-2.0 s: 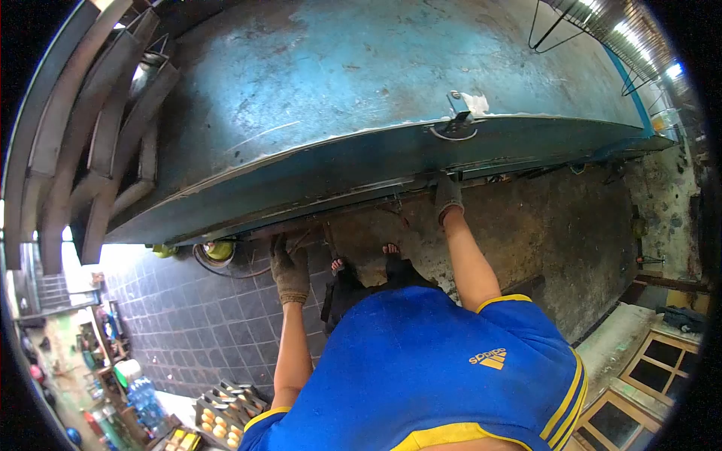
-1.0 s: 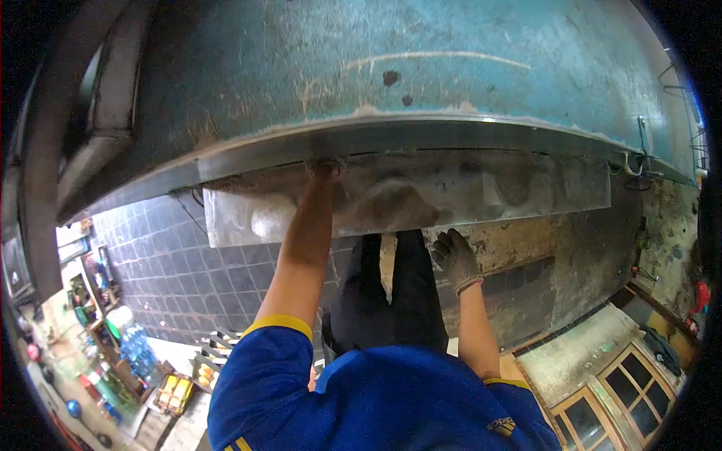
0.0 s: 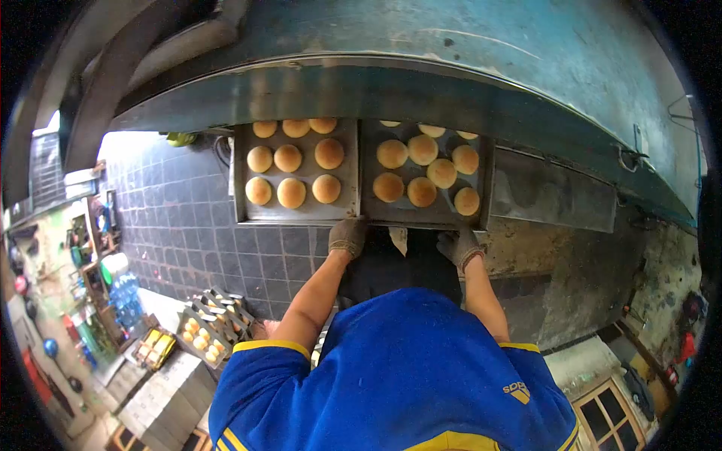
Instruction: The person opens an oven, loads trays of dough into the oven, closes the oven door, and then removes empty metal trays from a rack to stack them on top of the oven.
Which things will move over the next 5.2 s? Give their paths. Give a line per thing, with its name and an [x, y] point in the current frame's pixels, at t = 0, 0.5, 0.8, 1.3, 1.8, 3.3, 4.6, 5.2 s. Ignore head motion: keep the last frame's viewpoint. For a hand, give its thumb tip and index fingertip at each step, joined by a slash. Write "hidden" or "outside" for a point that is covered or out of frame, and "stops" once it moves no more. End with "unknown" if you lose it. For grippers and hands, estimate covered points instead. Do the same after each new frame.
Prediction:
narrow blue oven door: [532, 187] [532, 187] [532, 187] [532, 187] [532, 187] [532, 187] [447, 175] [475, 142]
tray of browned buns in rows: hidden hidden hidden hidden [532, 179] [535, 154] hidden hidden
tray of browned buns in rows: hidden hidden hidden hidden [601, 205] [615, 187] hidden hidden
left hand: [363, 225]/[364, 224] [381, 235]/[378, 211] [433, 273]/[415, 256] [484, 308]/[467, 298] [480, 350]/[464, 343] [399, 281]/[378, 272] [342, 176]/[349, 169] [334, 127]/[356, 111]
right hand: [458, 218]/[448, 224] [527, 200]/[530, 199] [577, 169]/[585, 161] [573, 163]/[573, 160] [561, 235]/[562, 229] [560, 194]/[564, 182] [549, 157]/[546, 161] [559, 161]/[550, 156]

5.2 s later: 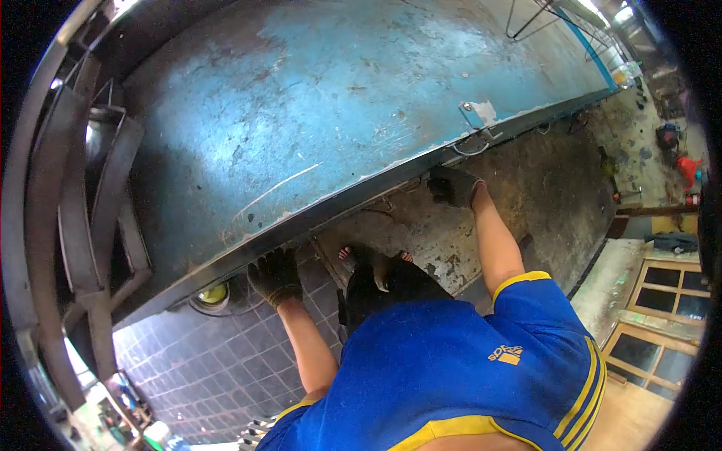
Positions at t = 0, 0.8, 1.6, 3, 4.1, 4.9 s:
narrow blue oven door: [367, 203] [314, 136] stops
left hand: [253, 267]/[261, 245] [396, 256]/[389, 241] [655, 367]/[664, 367] [650, 304]/[656, 298] [538, 360]/[529, 358] [506, 413]/[502, 411]
right hand: [437, 172]/[430, 172] [475, 221]/[472, 218] [518, 370]/[510, 370] [550, 345]/[542, 346] [578, 310]/[575, 302] [523, 354]/[521, 341]

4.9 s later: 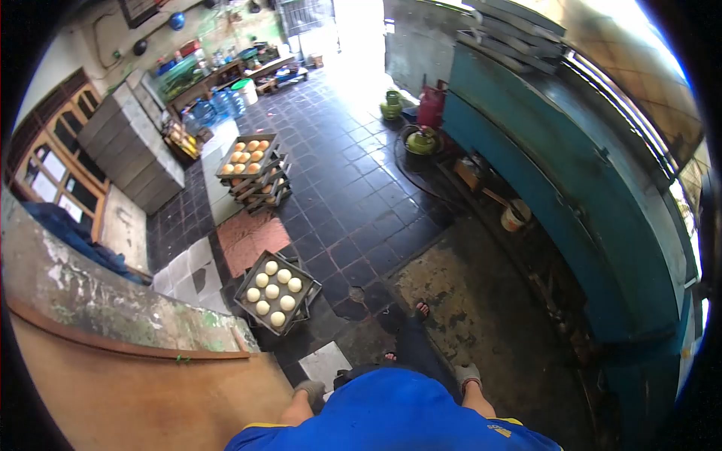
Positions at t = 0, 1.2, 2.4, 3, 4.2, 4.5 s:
narrow blue oven door: [530, 194] [530, 194] [542, 203] [520, 195] [550, 266] [550, 266]
tray of browned buns in rows: hidden hidden hidden hidden [499, 124] [513, 132]
left hand: [328, 391]/[323, 390] [415, 237]/[412, 241] [486, 171]/[483, 176] [517, 152]/[516, 147] [490, 166]/[489, 168] [498, 176]/[498, 169]
right hand: [455, 367]/[465, 364] [470, 306]/[472, 309] [571, 196]/[572, 203] [561, 195]/[553, 192] [529, 215]/[524, 217] [550, 241]/[551, 246]

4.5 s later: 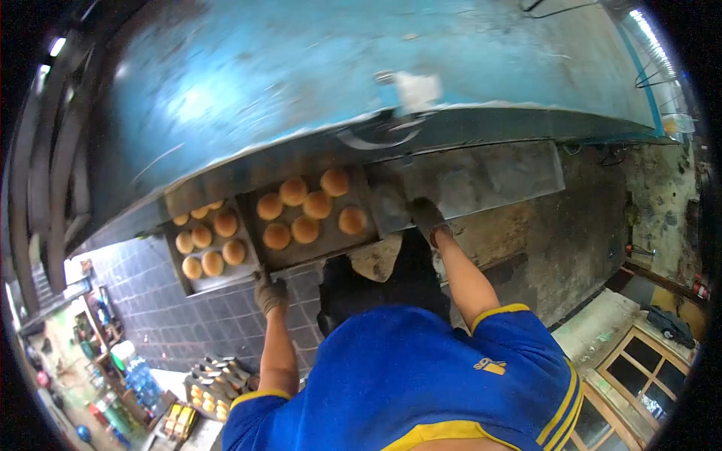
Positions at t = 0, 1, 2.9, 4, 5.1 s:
wide blue oven door: [361, 144] [361, 144] [264, 240] [290, 243] [290, 243]
tray of browned buns in rows: [209, 240] [232, 237] hidden [209, 337] [157, 340]
tray of unevenly spaced browned buns: [310, 212] [320, 211] hidden [318, 300] [269, 328]
left hand: [281, 279]/[267, 265] [401, 322]/[383, 316] [239, 300]/[238, 290] [230, 344]/[235, 341] [187, 362]/[193, 356]
right hand: [405, 207]/[410, 199] [490, 189]/[491, 188] [403, 284]/[393, 272] [359, 325]/[353, 319] [337, 368]/[329, 352]

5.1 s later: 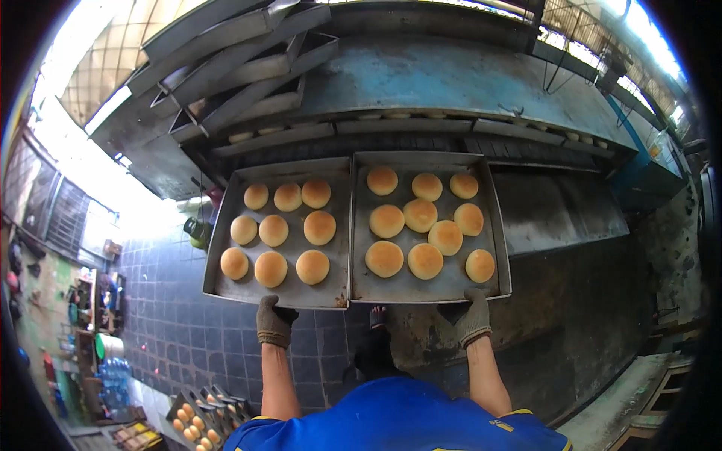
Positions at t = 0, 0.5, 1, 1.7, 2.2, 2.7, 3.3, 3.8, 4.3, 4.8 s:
tray of browned buns in rows: [279, 233] [280, 182] [290, 167] [289, 148] stops
tray of unevenly spaced browned buns: [428, 228] [408, 171] [406, 161] [411, 139] stops
tray of pale dough buns: [271, 136] [271, 136] [275, 141] [280, 146] [276, 152] [274, 300] [302, 335] [307, 247] [313, 188] [317, 187]
tray of pale dough buns: [400, 121] [400, 121] [398, 127] [395, 135] [420, 145] [434, 296] [429, 332] [414, 240] [402, 182] [407, 183]
left hand: [274, 296]/[282, 294] [276, 211]/[285, 207] [295, 150]/[300, 151] [290, 138]/[294, 132] [276, 157]/[284, 150] [287, 376]/[287, 364] [307, 389]/[312, 377] [323, 277]/[320, 268] [320, 272]/[312, 263] [426, 316]/[423, 313]
right hand: [467, 290]/[457, 282] [445, 194]/[432, 192] [426, 154]/[424, 150] [424, 117]/[425, 116] [456, 161]/[448, 156] [474, 359]/[465, 346] [462, 376]/[453, 368] [445, 266]/[436, 262] [442, 254]/[434, 254] [491, 309]/[487, 312]

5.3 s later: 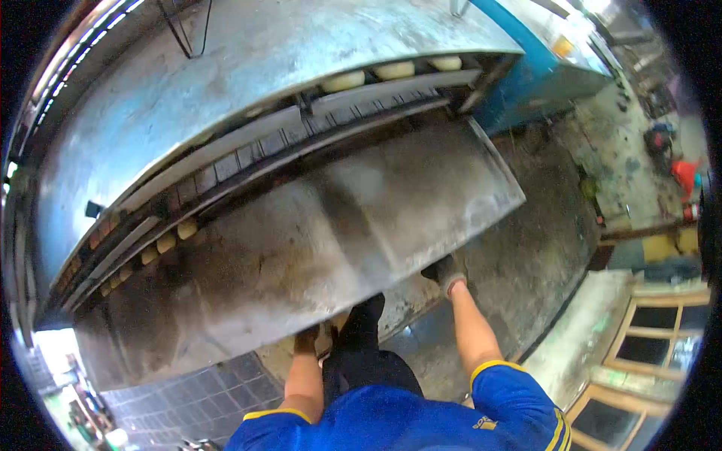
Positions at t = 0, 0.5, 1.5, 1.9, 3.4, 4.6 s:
tray of browned buns in rows: hidden hidden [359, 391] [273, 298] hidden [225, 188]
tray of browned buns in rows: hidden hidden [505, 295] [461, 206] hidden [399, 108]
tray of pale dough buns: [214, 144] [214, 144] [214, 144] [214, 144] [212, 162] [355, 387]
tray of pale dough buns: [395, 79] [395, 79] [395, 79] [395, 79] [408, 96] [476, 313]
left hand: [316, 304]/[313, 298] [320, 302]/[312, 296] [399, 440]/[396, 432] [298, 364]/[300, 364] [212, 164]/[213, 149] [392, 436]/[384, 421]
right hand: [437, 261]/[436, 259] [437, 223]/[428, 225] [533, 333]/[523, 324] [501, 254]/[486, 246] [435, 98]/[420, 93] [515, 353]/[500, 345]

